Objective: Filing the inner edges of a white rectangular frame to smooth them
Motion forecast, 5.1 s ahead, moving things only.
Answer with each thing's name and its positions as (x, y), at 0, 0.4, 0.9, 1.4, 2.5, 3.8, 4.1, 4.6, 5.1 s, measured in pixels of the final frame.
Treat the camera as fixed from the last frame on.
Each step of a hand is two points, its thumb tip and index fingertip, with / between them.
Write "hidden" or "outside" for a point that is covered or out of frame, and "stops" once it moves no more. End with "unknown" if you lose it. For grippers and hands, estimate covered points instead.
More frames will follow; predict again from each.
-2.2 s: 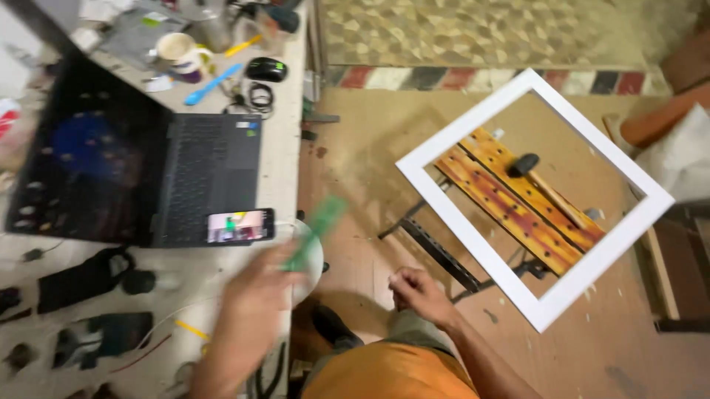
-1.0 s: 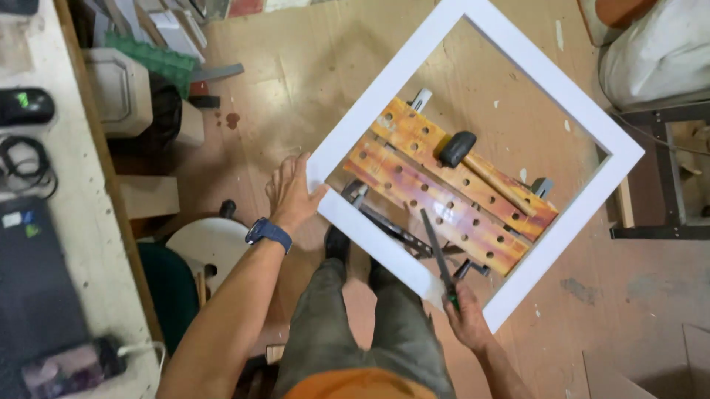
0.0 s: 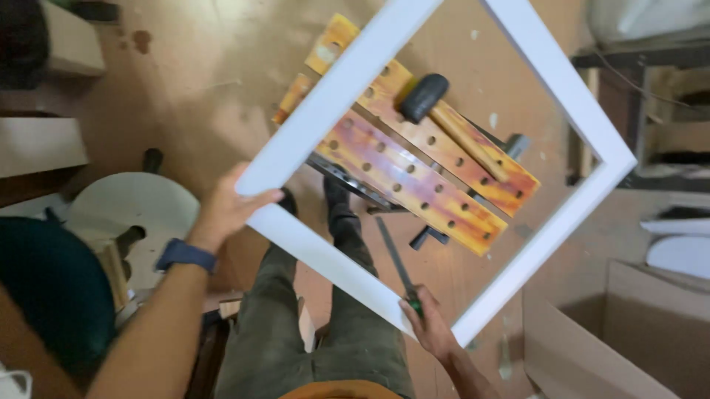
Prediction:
white rectangular frame: (438, 150) (401, 137) (355, 146) (321, 167) (440, 223) outside outside outside outside
flat metal file with green handle: (399, 266) (363, 240) (342, 249) (359, 263) hidden outside outside outside outside
left hand: (278, 195)/(264, 172) (237, 158)/(215, 149) (194, 143)/(199, 135) (198, 191)/(209, 179) (221, 191)/(231, 173) outside outside outside outside
right hand: (402, 302)/(406, 303) (361, 279)/(372, 281) (341, 286)/(350, 288) (362, 300)/(372, 302) unknown

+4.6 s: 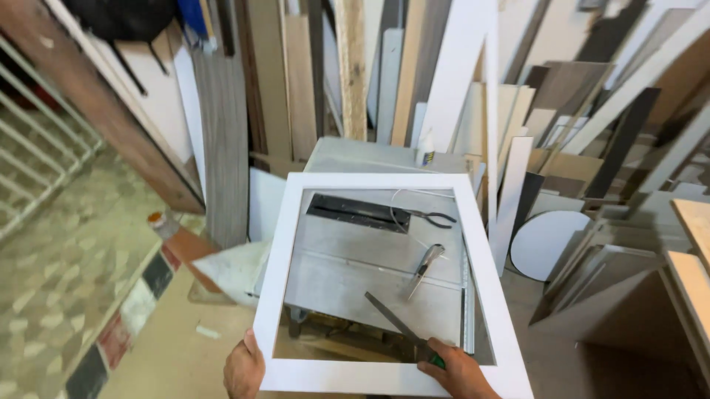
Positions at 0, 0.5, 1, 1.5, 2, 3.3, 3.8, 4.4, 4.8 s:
white rectangular frame: (386, 279) (352, 282) (318, 292) (291, 299) (296, 298) (316, 291) (328, 295) (332, 285) (334, 285)
flat metal file with green handle: (404, 329) (375, 352) (293, 386) (280, 386) (251, 382) (265, 361) (283, 387) (256, 317) (259, 307)
left hand: (248, 331)/(254, 347) (236, 372)/(234, 395) outside outside outside outside outside outside outside
right hand: (419, 365)/(427, 345) (406, 388)/(395, 362) (312, 383)/(316, 390) (296, 382)/(306, 387) (268, 376)/(286, 384) (284, 364)/(299, 373) (303, 385)/(316, 394) (273, 327)/(284, 342) (272, 316)/(281, 331)

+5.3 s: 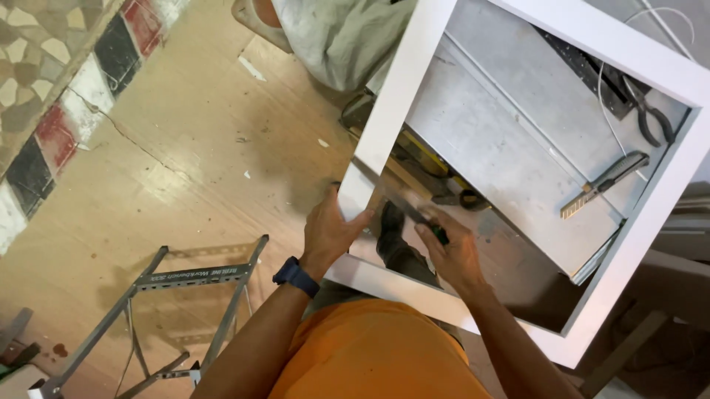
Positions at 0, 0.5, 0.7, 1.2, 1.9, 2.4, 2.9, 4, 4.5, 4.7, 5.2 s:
white rectangular frame: (524, 166) (535, 181) (538, 198) (526, 248) (521, 261) (528, 246) (517, 250) (518, 273) (522, 269) (518, 271) (508, 285)
flat metal file with green handle: (399, 201) (405, 193) (410, 210) (418, 292) (369, 220) (384, 206) (396, 223) (385, 199) (376, 235) (369, 180) (383, 283)
left hand: (375, 212)/(346, 197) (374, 238)/(349, 221) (385, 264)/(357, 246) (401, 335)/(378, 324) (402, 360)/(379, 348) (398, 350)/(371, 342) (392, 350)/(361, 338) (383, 367)/(367, 357) (395, 362)/(369, 356) (392, 366)/(367, 360) (383, 376)/(369, 360)
right hand: (417, 224)/(421, 206) (437, 223)/(432, 209) (443, 237)/(437, 225) (459, 305)/(438, 300) (405, 232)/(388, 224) (414, 222)/(399, 214) (426, 246)/(416, 251) (413, 220)/(396, 204) (415, 255)/(416, 251) (402, 198)/(382, 183) (418, 277)/(407, 265)

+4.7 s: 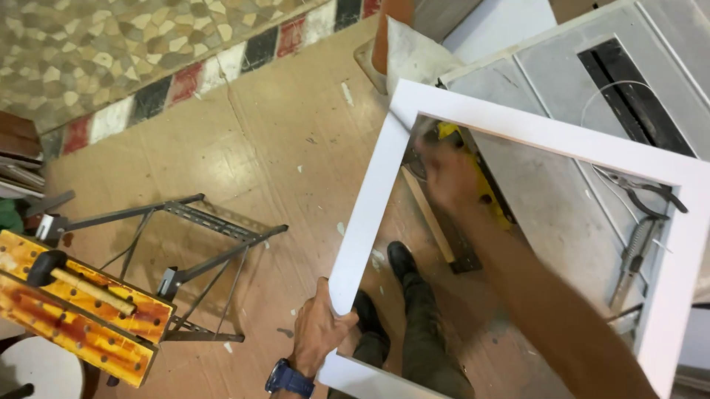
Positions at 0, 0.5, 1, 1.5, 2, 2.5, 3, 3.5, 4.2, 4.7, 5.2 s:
white rectangular frame: (516, 266) (501, 259) (466, 261) (461, 250) (490, 255) (512, 231) (543, 223) (506, 202) (497, 182) (487, 175) (481, 179)
flat metal file with green handle: (408, 131) (380, 225) (350, 327) (334, 275) (428, 320) (434, 248) (439, 197) (409, 267) (379, 275) (344, 262) (330, 257)
left hand: (351, 315)/(330, 299) (338, 309)/(332, 295) (252, 342)/(296, 318) (259, 317)/(295, 291) (266, 269)/(298, 260) (359, 224)/(395, 218) (382, 320)/(381, 304) (317, 274)/(335, 265) (300, 281)/(337, 268) (290, 277)/(321, 269) (283, 283)/(323, 268)
right hand: (429, 160)/(418, 138) (414, 244)/(407, 232) (394, 343)/(377, 329) (372, 296)/(357, 281) (437, 366)/(456, 354) (424, 280)/(430, 276) (410, 213)/(425, 220) (435, 277)/(435, 278) (400, 273)/(428, 283) (363, 263)/(396, 268) (349, 257)/(387, 266)

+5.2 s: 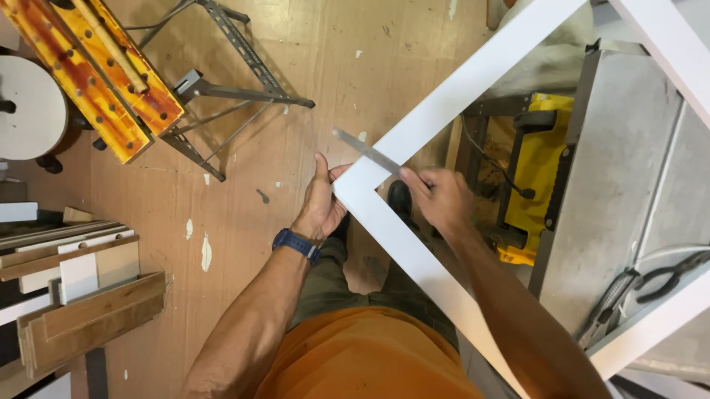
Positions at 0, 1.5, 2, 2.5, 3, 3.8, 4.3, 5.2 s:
white rectangular frame: (571, 177) (590, 216) (571, 202) (586, 215) (587, 221) (586, 227) (597, 226) (518, 268)
flat metal file with green handle: (383, 161) (487, 90) (384, 196) (440, 134) (432, 152) (423, 144) (446, 200) (449, 161)
left hand: (315, 157)/(358, 166) (366, 216)/(370, 211) (323, 181)/(361, 202) (353, 186)/(373, 212) (383, 230)/(383, 193) (368, 205)/(376, 220) (403, 217)/(386, 200) (339, 256)/(320, 231)
right hand: (402, 172)/(430, 202) (500, 104)/(504, 147) (407, 206)/(427, 227) (453, 156)/(465, 187) (446, 172)/(459, 201) (436, 160)/(448, 188) (461, 214)/(464, 246) (460, 174)/(465, 208)

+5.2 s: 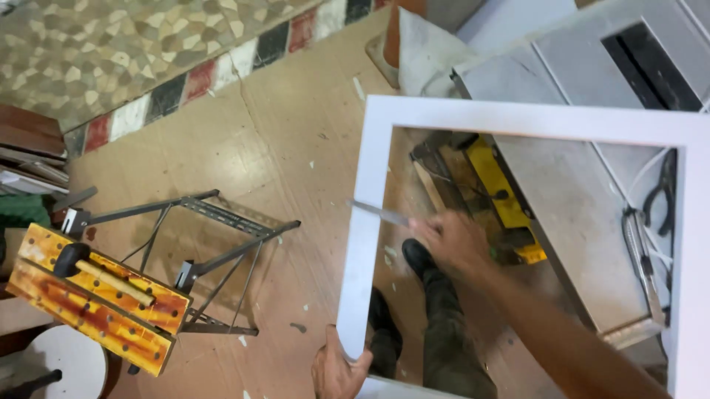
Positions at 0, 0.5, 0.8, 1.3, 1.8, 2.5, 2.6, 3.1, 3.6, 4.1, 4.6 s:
white rectangular frame: (527, 266) (529, 281) (525, 277) (524, 275) (520, 290) (515, 278) (518, 270) (523, 261) (501, 260) (489, 253) (515, 246)
flat metal file with green handle: (395, 217) (390, 160) (384, 154) (393, 120) (493, 139) (381, 163) (375, 224) (368, 262) (358, 280) (353, 250) (404, 284)
left hand: (365, 350)/(337, 337) (365, 356)/(341, 347) (364, 352)/(341, 347) (367, 353)/(341, 346) (355, 353)/(339, 350) (358, 347)/(333, 340) (361, 343)/(335, 334) (361, 321)/(336, 306) (294, 334)/(317, 318) (284, 324)/(313, 306) (277, 290)/(306, 281)
right hand: (411, 222)/(434, 246) (408, 168)/(419, 187) (398, 162)/(411, 188) (408, 133)/(416, 164) (496, 160)/(482, 184) (393, 169)/(412, 199) (389, 228)/(406, 253) (384, 269)/(407, 287) (371, 285)/(390, 299) (373, 264)/(392, 277) (427, 318)/(438, 321)

